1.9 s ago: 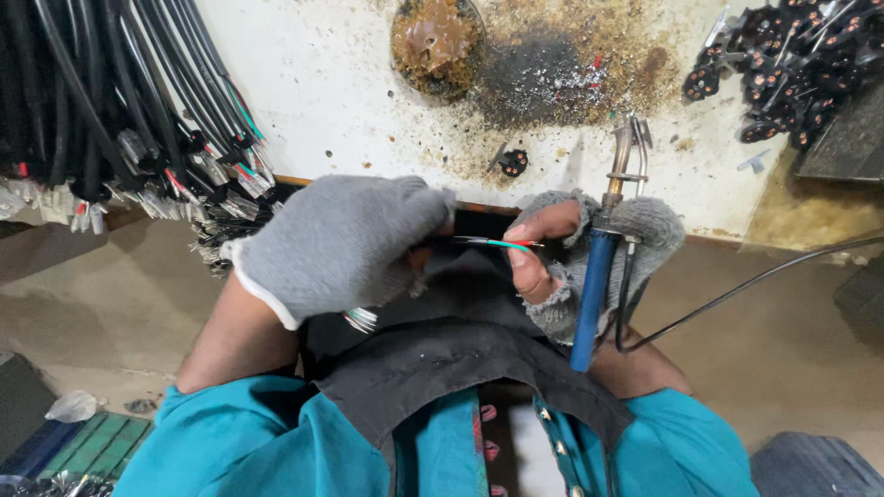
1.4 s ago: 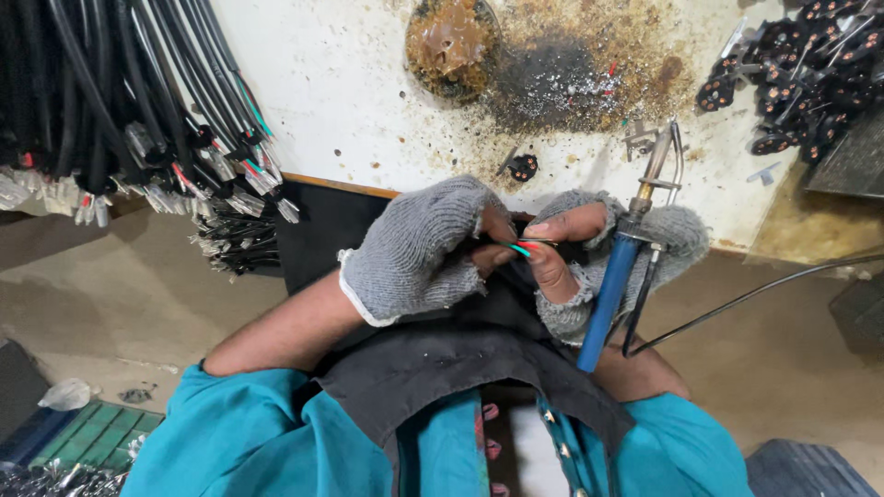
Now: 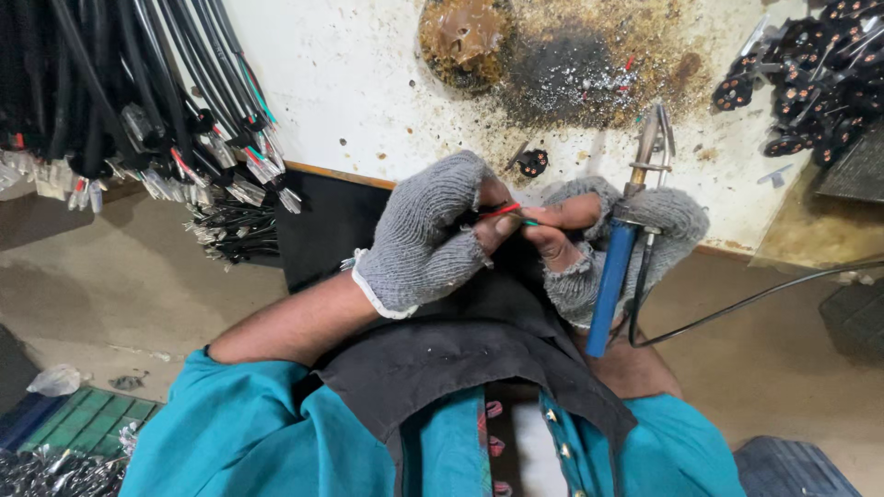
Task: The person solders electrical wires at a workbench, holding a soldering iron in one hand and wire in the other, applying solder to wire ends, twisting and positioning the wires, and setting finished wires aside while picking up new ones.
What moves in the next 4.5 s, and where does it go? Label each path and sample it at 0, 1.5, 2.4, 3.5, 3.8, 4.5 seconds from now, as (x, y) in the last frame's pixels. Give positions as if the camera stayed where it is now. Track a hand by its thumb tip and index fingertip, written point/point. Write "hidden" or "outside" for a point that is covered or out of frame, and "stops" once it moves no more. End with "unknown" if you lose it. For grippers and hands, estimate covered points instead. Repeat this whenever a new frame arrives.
blue-handled soldering iron: (626, 225) (604, 194) (567, 272) (566, 269) (559, 271) (559, 271)
black cable with red and green wires: (472, 217) (334, 76) (473, 191) (477, 187) stops
left hand: (506, 225)/(497, 210) (393, 51)/(366, 67) (488, 214)/(491, 164) (500, 211)/(490, 160) stops
right hand: (530, 231)/(549, 211) (531, 178)/(557, 165) (538, 251)/(545, 248) (531, 253)/(541, 231) (537, 271)/(536, 248) (533, 248)/(544, 249)

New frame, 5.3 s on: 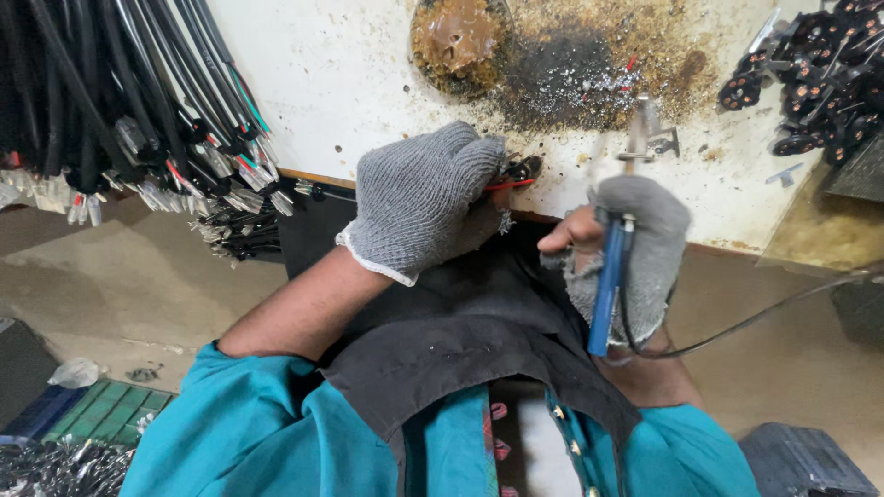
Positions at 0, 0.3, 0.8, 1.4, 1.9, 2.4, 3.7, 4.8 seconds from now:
blue-handled soldering iron: (619, 224) (612, 184) (613, 139) (630, 202) (652, 215) (658, 205) (580, 202) (569, 210)
black cable with red and green wires: (481, 189) (486, 189) (495, 179) (481, 207) (407, 190) (343, 61) (460, 179) (496, 172)
small round black connector: (518, 170) (516, 168) (519, 168) (523, 167) (425, 129) outside (519, 172) (515, 171)
left hand: (499, 203)/(489, 162) (506, 204)/(499, 166) (506, 186)/(494, 162) (506, 221)/(496, 204) (449, 160)/(433, 166) (396, 61)/(373, 62) (478, 193)/(474, 162) (501, 188)/(489, 178)
right hand: (571, 218)/(617, 185) (534, 189)/(601, 158) (526, 153)/(569, 123) (536, 214)/(557, 203) (555, 196)/(605, 180) (558, 186)/(609, 180) (526, 188)/(538, 190) (508, 203)/(518, 173)

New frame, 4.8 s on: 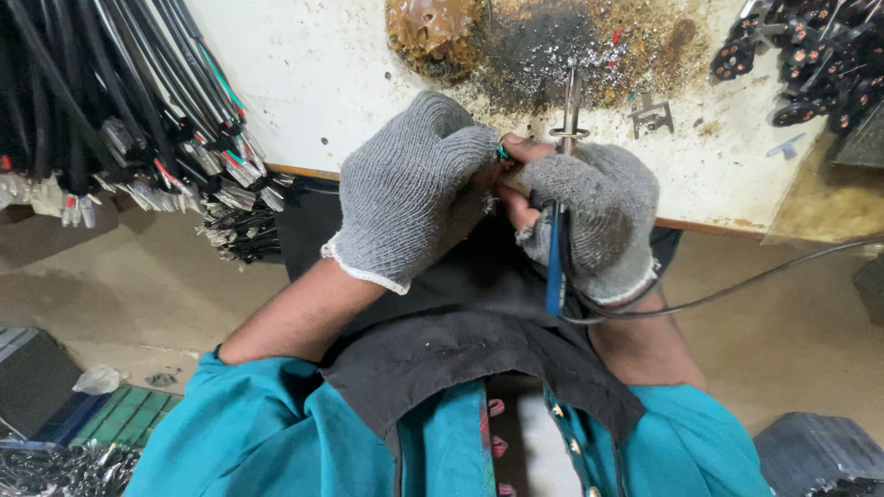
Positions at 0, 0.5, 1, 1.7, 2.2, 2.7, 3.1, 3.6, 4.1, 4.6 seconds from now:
blue-handled soldering iron: (564, 193) (575, 261) (556, 261) (568, 264) (562, 265) (562, 264) (567, 263) (745, 7) (676, 145) (602, 177)
small round black connector: hidden hidden hidden hidden hidden hidden hidden hidden (592, 128) (574, 128)
right hand: (502, 189)/(509, 157) (534, 253)/(546, 221) (525, 242)/(538, 254) (534, 250)/(541, 230) (529, 244)/(548, 263) (533, 255)/(537, 240) (535, 246)/(552, 229) outside (599, 107)/(612, 108) (549, 159)/(565, 142)

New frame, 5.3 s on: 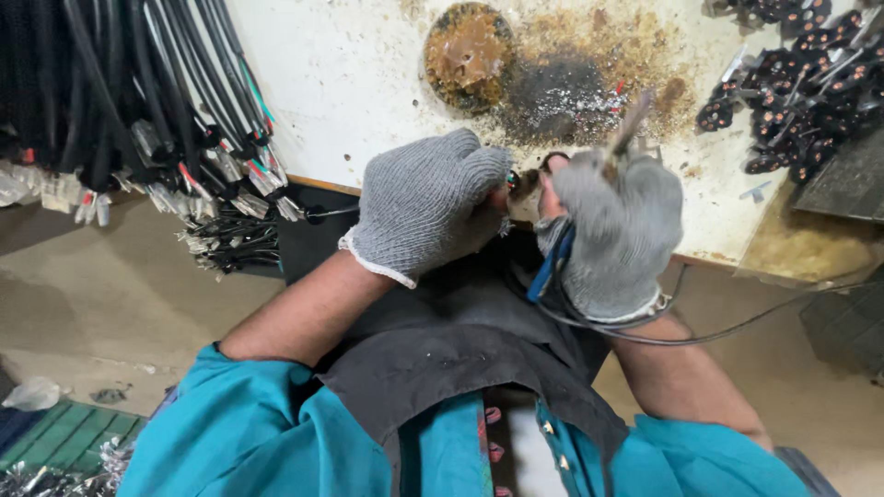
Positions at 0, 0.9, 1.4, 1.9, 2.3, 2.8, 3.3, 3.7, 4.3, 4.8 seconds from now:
blue-handled soldering iron: (583, 207) (582, 245) (571, 230) (563, 243) (576, 215) (579, 217) (578, 210) (599, 248) (623, 258) (628, 261)
black cable with red and green wires: (497, 185) (495, 191) (416, 214) hidden hidden hidden hidden hidden hidden hidden
small round black connector: (555, 163) (548, 168) (548, 168) (535, 173) (524, 177) stops
black cable with red and green wires: (232, 30) (232, 30) (232, 30) (232, 30) (232, 30) outside (345, 129) (425, 245) (485, 258) (479, 247)
left hand: (499, 196)/(489, 183) (496, 200)/(479, 190) (392, 243)/(400, 207) (676, 221)/(735, 144) (450, 247)/(442, 238) (248, 17)/outside (186, 60)/(173, 43) (392, 312)/(379, 298) (484, 272)/(502, 236) (498, 262)/(507, 241)
right hand: (549, 180)/(557, 174) (531, 205)/(536, 184) (518, 199)/(516, 183) (559, 170)/(579, 130) (523, 194)/(539, 171) (513, 189)/(542, 177) (514, 188)/(547, 180) (520, 213)/(566, 167) (549, 252)/(553, 243) (530, 254)/(539, 241)

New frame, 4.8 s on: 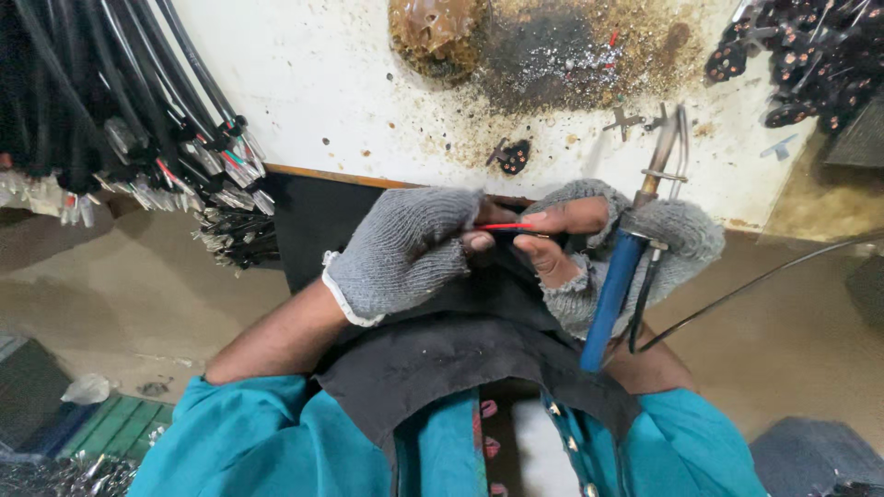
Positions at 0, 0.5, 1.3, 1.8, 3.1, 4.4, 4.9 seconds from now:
blue-handled soldering iron: (634, 235) (630, 247) (607, 202) (610, 211) (612, 213) (602, 194) (573, 198)
black cable with red and green wires: (470, 228) (448, 231) (459, 201) (456, 201) (456, 207) (323, 42) (359, 157)
left hand: (490, 243)/(500, 220) (502, 249)/(513, 207) (485, 213)/(481, 197) (481, 218)/(472, 193) (480, 226)/(469, 208) (376, 59)/(355, 61) (430, 146)/(406, 146)
right hand: (528, 233)/(537, 219) (528, 238)/(537, 220) (509, 218)/(594, 184) (515, 215)/(548, 201) (519, 216)/(531, 213) (527, 164)/(546, 151) (496, 186)/(541, 189)

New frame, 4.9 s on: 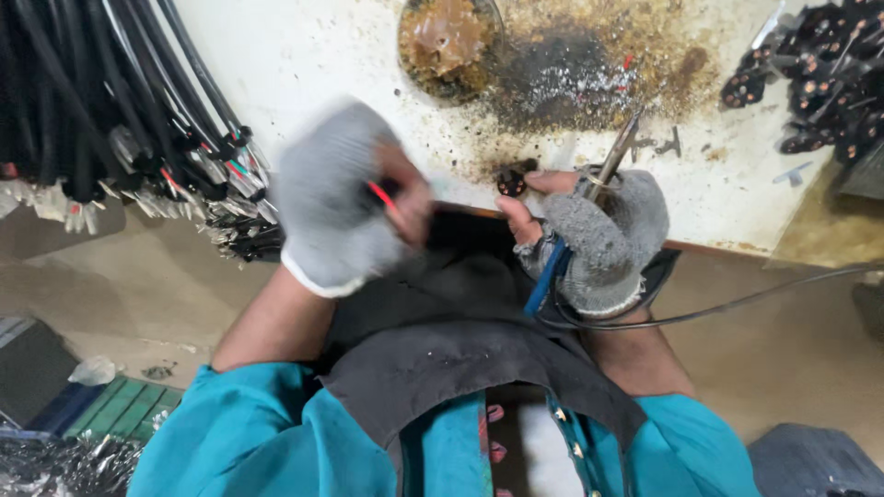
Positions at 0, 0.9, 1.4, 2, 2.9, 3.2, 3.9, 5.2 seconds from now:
blue-handled soldering iron: (580, 215) (569, 282) (555, 279) (571, 282) (561, 281) (674, 259) (692, 223) (628, 229)
black cable with red and green wires: (366, 186) (471, 217) (475, 217) (478, 214) (478, 213) (478, 213) (479, 211) (467, 218)
left hand: (437, 163)/(413, 165) (485, 229)/(497, 185) (491, 229)/(499, 182) (491, 225)/(499, 183) (495, 226)/(504, 179) (494, 224)/(503, 175) (493, 223)/(502, 176) (508, 225)/(497, 202)
right hand: (503, 200)/(548, 207) (535, 272)/(546, 252) (526, 279)/(541, 274) (537, 281)/(548, 261) (535, 267)/(553, 283) (625, 235)/(626, 238) (614, 187)/(657, 172) (528, 228)/(544, 216)

